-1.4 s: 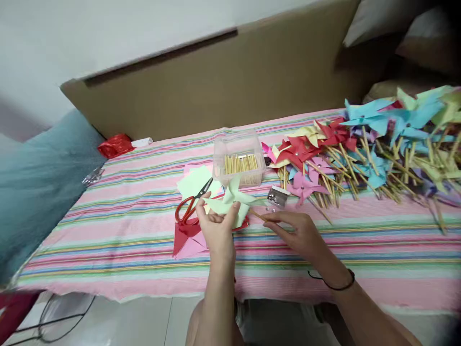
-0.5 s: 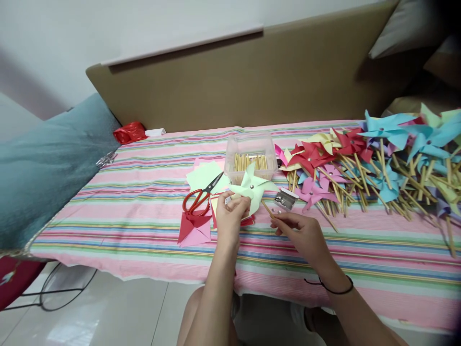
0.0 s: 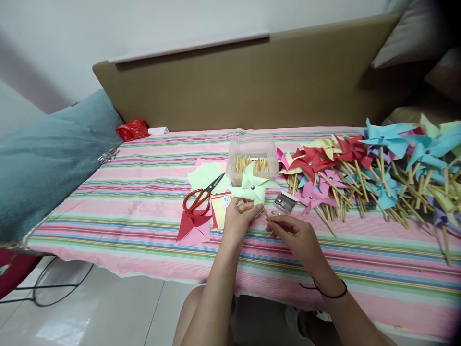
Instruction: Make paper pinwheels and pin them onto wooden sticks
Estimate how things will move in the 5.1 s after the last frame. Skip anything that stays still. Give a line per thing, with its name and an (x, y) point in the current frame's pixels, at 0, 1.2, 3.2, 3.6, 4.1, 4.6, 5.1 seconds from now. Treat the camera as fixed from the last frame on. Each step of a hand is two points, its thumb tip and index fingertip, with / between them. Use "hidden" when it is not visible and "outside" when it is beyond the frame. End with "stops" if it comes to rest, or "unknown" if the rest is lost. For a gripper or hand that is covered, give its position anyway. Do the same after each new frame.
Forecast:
light green paper pinwheel on a wooden stick: (253, 188) (257, 177) (351, 141) stops
small white box: (226, 202) (226, 202) (226, 202) (225, 202) (227, 205) (211, 197) (205, 198)
left hand: (265, 204)/(253, 200) (275, 210)/(270, 207) (261, 204)/(260, 206) (233, 203)/(229, 197) (229, 214)/(227, 198) (220, 198)/(215, 191) (215, 199)/(210, 193)

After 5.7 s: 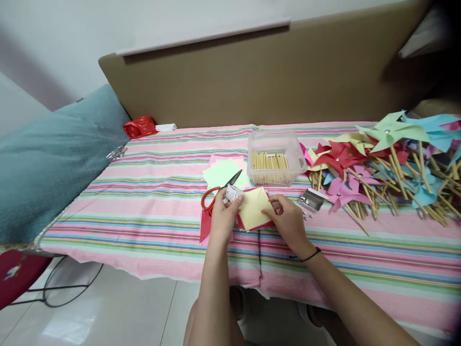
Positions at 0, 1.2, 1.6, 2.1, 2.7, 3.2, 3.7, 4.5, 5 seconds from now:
yellow pinwheel paper: (255, 208) (277, 206) (323, 253) outside hidden hidden hidden hidden hidden
small white box: (233, 194) (242, 193) (253, 203) (254, 199) stops
left hand: (245, 195)/(234, 189) (250, 191)/(243, 188) (261, 212)/(253, 194) outside unknown
right hand: (266, 206)/(269, 203) (286, 204)/(279, 206) unknown

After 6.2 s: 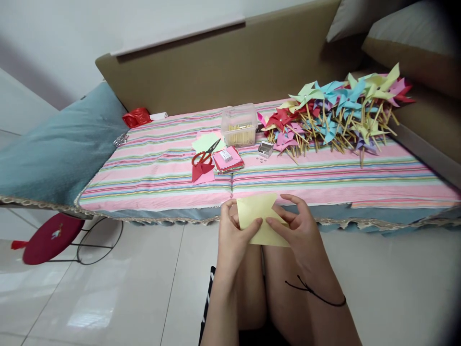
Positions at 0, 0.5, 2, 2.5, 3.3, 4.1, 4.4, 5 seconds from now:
yellow pinwheel paper: (261, 219) (262, 224) (261, 228) stops
left hand: (262, 216)/(240, 202) (251, 213)/(245, 200) (253, 218)/(259, 214) (260, 218)/(254, 210) (257, 223)/(249, 206) (263, 219)/(242, 202) (264, 219)/(241, 202) (264, 223)/(243, 206)

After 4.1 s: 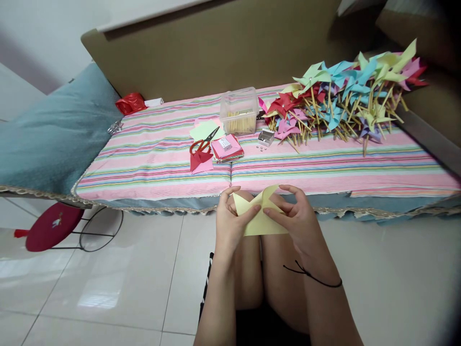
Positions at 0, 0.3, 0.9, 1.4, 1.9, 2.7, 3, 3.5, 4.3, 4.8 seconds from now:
yellow pinwheel paper: (261, 212) (261, 212) (261, 216) (267, 210) (265, 210) (265, 210) (265, 210) (261, 208) (261, 227) (262, 230)
left hand: (261, 206)/(240, 190) (262, 206)/(239, 190) (262, 210)/(241, 194) (247, 201)/(245, 193) (257, 210)/(258, 211) (265, 208)/(247, 200) (265, 208)/(243, 190) (261, 206)/(233, 188) (257, 228)/(254, 199) (259, 232)/(253, 205)
right hand: (264, 207)/(280, 188) (264, 208)/(279, 187) (263, 212)/(277, 189) (273, 203)/(282, 189) (271, 202)/(281, 187) (266, 206)/(282, 187) (267, 206)/(283, 187) (266, 207)/(281, 184) (264, 226)/(270, 196) (263, 230)/(266, 198)

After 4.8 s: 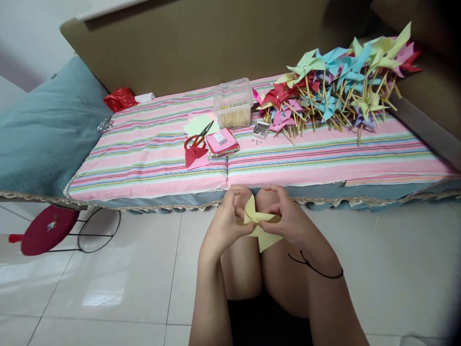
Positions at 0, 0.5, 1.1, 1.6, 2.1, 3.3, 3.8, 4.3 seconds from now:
yellow pinwheel paper: (258, 223) (254, 204) (256, 203) (252, 200) (249, 198) (252, 202) stops
left hand: (256, 225)/(248, 198) (254, 204)/(228, 191) (258, 205)/(232, 190) (249, 200)/(224, 192) (250, 198)/(225, 189) (255, 203)/(228, 190) (255, 202)/(228, 184) (257, 202)/(230, 186)
right hand: (260, 223)/(262, 191) (258, 205)/(272, 176) (257, 204)/(274, 178) (267, 191)/(273, 186) (261, 198)/(258, 196) (257, 200)/(273, 186) (257, 201)/(281, 182) (258, 199)/(280, 181)

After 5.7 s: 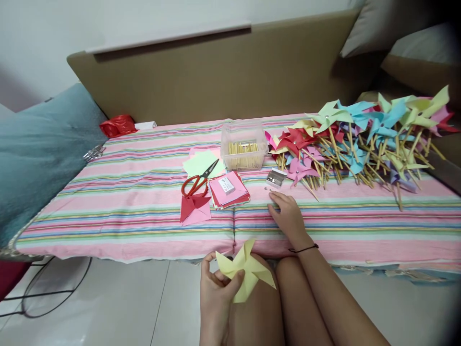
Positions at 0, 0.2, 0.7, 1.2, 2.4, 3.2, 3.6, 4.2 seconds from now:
yellow pinwheel paper: (244, 270) (246, 270) (252, 292) outside outside outside outside outside
small metal pin: (271, 190) (271, 193) (308, 296) outside outside hidden hidden hidden
left hand: (246, 266)/(220, 255) (246, 267)/(220, 254) (255, 293)/(218, 274) outside/(236, 330) outside/(248, 342) outside outside/(244, 338) outside/(250, 335)
right hand: (269, 203)/(265, 195) (271, 202)/(269, 197) (308, 293)/(313, 289) outside outside outside/(327, 307) outside/(329, 301) outside/(328, 284)

